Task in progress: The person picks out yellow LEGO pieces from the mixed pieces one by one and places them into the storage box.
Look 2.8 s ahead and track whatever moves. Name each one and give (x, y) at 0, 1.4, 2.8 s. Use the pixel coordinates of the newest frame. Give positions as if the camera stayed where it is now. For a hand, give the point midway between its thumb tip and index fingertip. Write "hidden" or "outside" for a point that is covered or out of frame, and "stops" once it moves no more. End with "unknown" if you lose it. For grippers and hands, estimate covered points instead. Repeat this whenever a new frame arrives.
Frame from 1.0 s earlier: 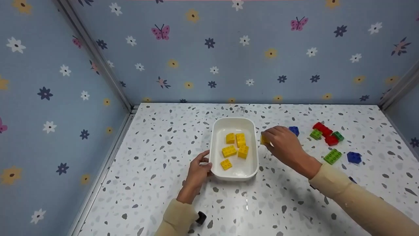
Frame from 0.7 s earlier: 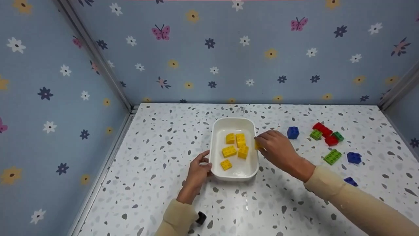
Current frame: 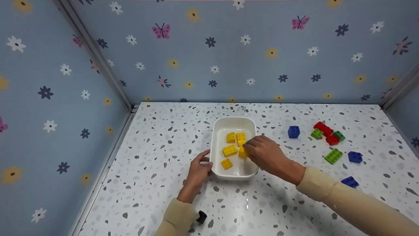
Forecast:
yellow LEGO brick: (245, 151) (239, 164) (240, 166)
right hand: (240, 148) (232, 159) (236, 155)

